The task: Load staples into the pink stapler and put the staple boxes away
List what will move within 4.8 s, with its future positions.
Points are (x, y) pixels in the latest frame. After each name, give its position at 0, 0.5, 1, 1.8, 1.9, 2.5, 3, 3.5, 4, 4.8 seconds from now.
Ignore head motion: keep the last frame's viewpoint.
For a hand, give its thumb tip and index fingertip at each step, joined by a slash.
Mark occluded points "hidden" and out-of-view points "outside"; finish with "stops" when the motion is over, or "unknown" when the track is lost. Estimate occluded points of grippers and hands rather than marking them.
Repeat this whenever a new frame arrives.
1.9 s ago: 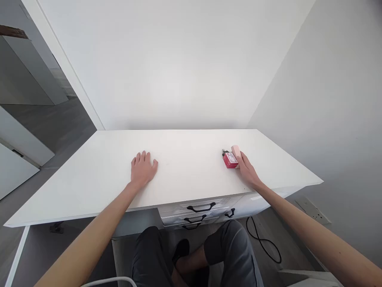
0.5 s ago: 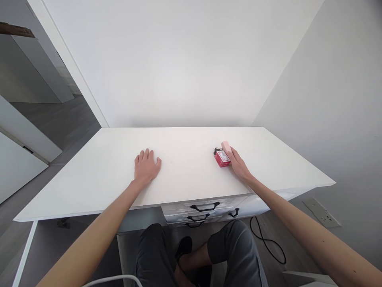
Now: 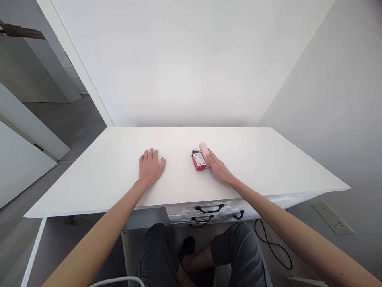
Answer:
red and white staple box: (199, 159) (194, 160) (194, 158) (154, 146) (143, 149) (132, 158) (126, 166) stops
black binder clips: (195, 152) (185, 154) (185, 154) (185, 154) (185, 154) (185, 154) (185, 154) (185, 154) (185, 154) (162, 142)
left hand: (162, 159)/(157, 152) (164, 159)/(162, 153) (198, 173)/(197, 141) (165, 156)/(152, 133) (156, 157)/(141, 137) (144, 165)/(128, 145) (138, 169)/(127, 151) (149, 159)/(148, 152) (181, 159)/(180, 150) (164, 143)/(164, 142)
right hand: (208, 154)/(206, 147) (210, 157)/(207, 152) (211, 156)/(211, 150) (210, 157)/(209, 151) (210, 158)/(209, 152) (210, 159)/(209, 154) stops

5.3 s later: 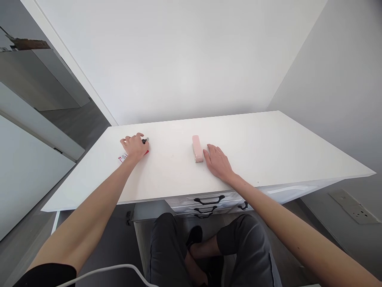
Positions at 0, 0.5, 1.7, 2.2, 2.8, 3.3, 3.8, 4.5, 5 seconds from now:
pink stapler: (198, 148) (198, 148) (198, 153) (197, 154) (198, 157) stops
left hand: (145, 142)/(144, 138) (180, 151)/(180, 142) (194, 157)/(194, 158) (196, 159)/(196, 160) (198, 164)/(197, 164) (202, 166)/(200, 163) (203, 167)/(199, 166) (201, 162)/(197, 165) (199, 163)/(199, 165)
right hand: (205, 151)/(204, 148) (205, 151)/(204, 149) (200, 157)/(203, 148) (198, 159)/(200, 151) (200, 159)/(201, 156) stops

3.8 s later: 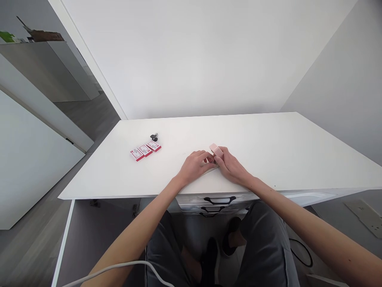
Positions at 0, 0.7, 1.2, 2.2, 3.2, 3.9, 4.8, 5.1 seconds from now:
pink stapler: (215, 153) (214, 155) (215, 153) (214, 153) (214, 155) (209, 156) (173, 136) (171, 135)
left hand: (217, 165)/(213, 163) (215, 159)/(210, 162) (214, 160)/(213, 163) (215, 161)/(211, 163) (211, 156)/(207, 158) (188, 137)/(187, 143) (174, 140)/(178, 145) (169, 142)/(177, 142)
right hand: (215, 157)/(214, 153) (215, 158)/(214, 154) (215, 157)/(214, 153) (215, 158)/(214, 154) (215, 157)/(215, 154) (212, 160)/(213, 156) (181, 140)/(182, 135) (185, 148)/(184, 141)

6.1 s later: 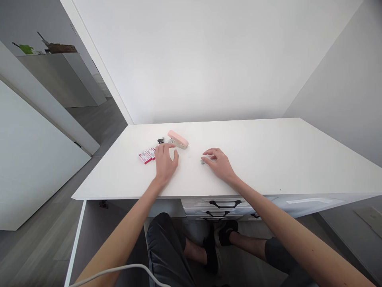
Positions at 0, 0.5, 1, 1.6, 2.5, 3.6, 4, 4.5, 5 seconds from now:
red and white staple box: (162, 148) (162, 148) (187, 167) (200, 170) (206, 175) (207, 175) (208, 175) (206, 174) (165, 161)
left hand: (175, 150)/(175, 148) (167, 151)/(157, 142) (194, 173)/(187, 158) (203, 176)/(200, 166) (198, 169)/(196, 161) (197, 169)/(198, 162) (199, 171)/(201, 163) (205, 180)/(203, 168) (166, 164)/(160, 161)
right hand: (202, 157)/(203, 156) (202, 162)/(202, 162) (206, 159)/(207, 160) (213, 178)/(211, 177) (209, 170)/(210, 170) (211, 179)/(211, 172) (210, 179)/(210, 173) (211, 177)/(211, 170) (217, 169)/(215, 168)

